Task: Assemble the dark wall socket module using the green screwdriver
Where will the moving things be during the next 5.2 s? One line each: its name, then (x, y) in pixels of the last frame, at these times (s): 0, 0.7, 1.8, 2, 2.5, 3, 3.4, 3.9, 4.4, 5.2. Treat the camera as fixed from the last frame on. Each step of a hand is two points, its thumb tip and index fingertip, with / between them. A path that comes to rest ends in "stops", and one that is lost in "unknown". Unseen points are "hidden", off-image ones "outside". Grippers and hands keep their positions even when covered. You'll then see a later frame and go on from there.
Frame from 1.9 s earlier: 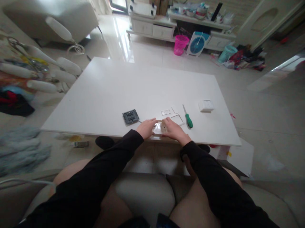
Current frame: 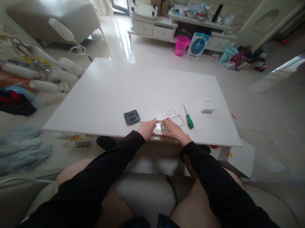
dark wall socket module: (132, 117) (132, 117) (132, 117) (132, 117) (132, 117) (135, 116) (137, 114) (156, 114) (162, 118) (162, 116)
left hand: (154, 134)/(158, 124) (153, 134)/(158, 124) (154, 134)/(158, 125) (154, 135)/(158, 125) (153, 136)/(158, 122) (136, 125)/(138, 112) (140, 120)/(139, 108) (154, 109)/(162, 112) (159, 110)/(162, 112) (158, 108)/(163, 112)
right hand: (162, 135)/(162, 124) (162, 135)/(162, 124) (162, 136)/(162, 124) (162, 136)/(162, 123) (162, 135)/(161, 121) (165, 123)/(168, 114) (167, 121)/(168, 114) (165, 112)/(164, 112) (166, 112)/(165, 110) (171, 111)/(164, 106)

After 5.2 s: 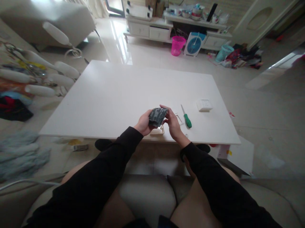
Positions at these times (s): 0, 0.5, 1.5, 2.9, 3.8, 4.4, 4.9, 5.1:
dark wall socket module: (158, 117) (159, 118) (161, 114) (168, 107) (156, 127) stops
left hand: (155, 109)/(160, 113) (154, 114)/(156, 118) (159, 112)/(157, 111) (151, 120)/(150, 112) (150, 136)/(154, 122) stops
right hand: (168, 111)/(160, 107) (164, 111)/(165, 118) (165, 115)/(167, 108) (165, 114)/(174, 105) (159, 134)/(157, 123) stops

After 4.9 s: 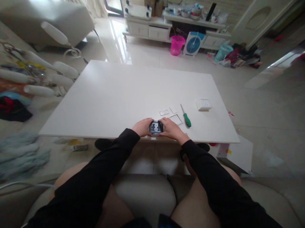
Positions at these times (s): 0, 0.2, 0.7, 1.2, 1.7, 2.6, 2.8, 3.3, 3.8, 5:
green screwdriver: (186, 117) (186, 117) (186, 117) (186, 117) (191, 102) (175, 109) (175, 109) (176, 110) (176, 109) (180, 111)
small metal screw: (141, 129) (141, 129) (141, 129) (146, 124) (150, 119) (154, 122) (154, 122) (155, 122) (155, 122) (164, 125)
left hand: (151, 136)/(154, 123) (151, 136)/(154, 123) (135, 123)/(140, 122) (141, 131)/(143, 131) (149, 120)/(149, 121) (155, 123)/(156, 119) (155, 123)/(155, 119) (155, 124)/(156, 120) (156, 124)/(158, 121) (153, 133)/(156, 122)
right hand: (159, 135)/(158, 124) (158, 135)/(157, 124) (182, 120)/(182, 117) (187, 122)/(184, 119) (193, 104)/(196, 101) (182, 103)/(183, 105) (182, 103)/(183, 105) (181, 103)/(183, 107) (180, 103)/(182, 104) (180, 106)/(183, 104)

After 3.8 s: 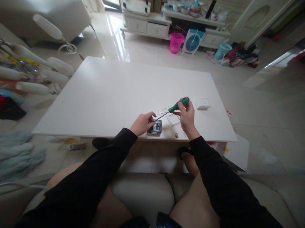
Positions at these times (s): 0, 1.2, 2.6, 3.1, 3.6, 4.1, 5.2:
green screwdriver: (175, 107) (180, 109) (179, 112) (177, 113) (176, 113) (174, 114) (173, 114)
small metal screw: (154, 121) (162, 124) hidden hidden hidden hidden hidden
left hand: (155, 123)/(156, 119) (151, 132)/(155, 121) stops
right hand: (179, 102)/(181, 103) (179, 104)/(182, 102) (175, 107)/(179, 104) (171, 111)/(174, 104) (169, 113)/(172, 106) (167, 115)/(169, 107) (164, 115)/(166, 108)

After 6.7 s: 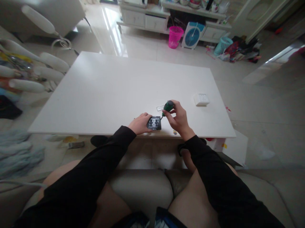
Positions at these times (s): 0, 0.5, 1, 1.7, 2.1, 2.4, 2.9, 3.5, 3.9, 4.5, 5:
right hand: (163, 111)/(166, 104) (162, 111)/(165, 104) (164, 111)/(166, 103) (164, 111)/(166, 104) (161, 112)/(164, 99) (166, 107)/(166, 98) (164, 106)/(164, 103) (168, 105)/(163, 101) stops

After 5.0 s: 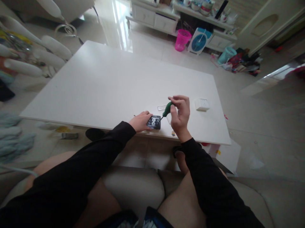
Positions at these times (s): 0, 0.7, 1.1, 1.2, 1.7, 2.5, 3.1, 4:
green screwdriver: (167, 110) (167, 110) (167, 111) (168, 110) (169, 111) (168, 110) (168, 110) (179, 105)
left hand: (151, 129)/(153, 119) (151, 129)/(153, 118) (151, 129)/(153, 118) (151, 130)/(153, 119) (151, 129)/(153, 119) (151, 130)/(153, 119) (151, 130)/(153, 119) (136, 114)/(138, 111)
right hand: (172, 105)/(170, 103) (171, 105)/(171, 104) (170, 106)/(172, 104) (172, 106)/(171, 104) (168, 105)/(171, 106) (166, 105)/(170, 105) (165, 106)/(170, 104) (182, 101)/(188, 96)

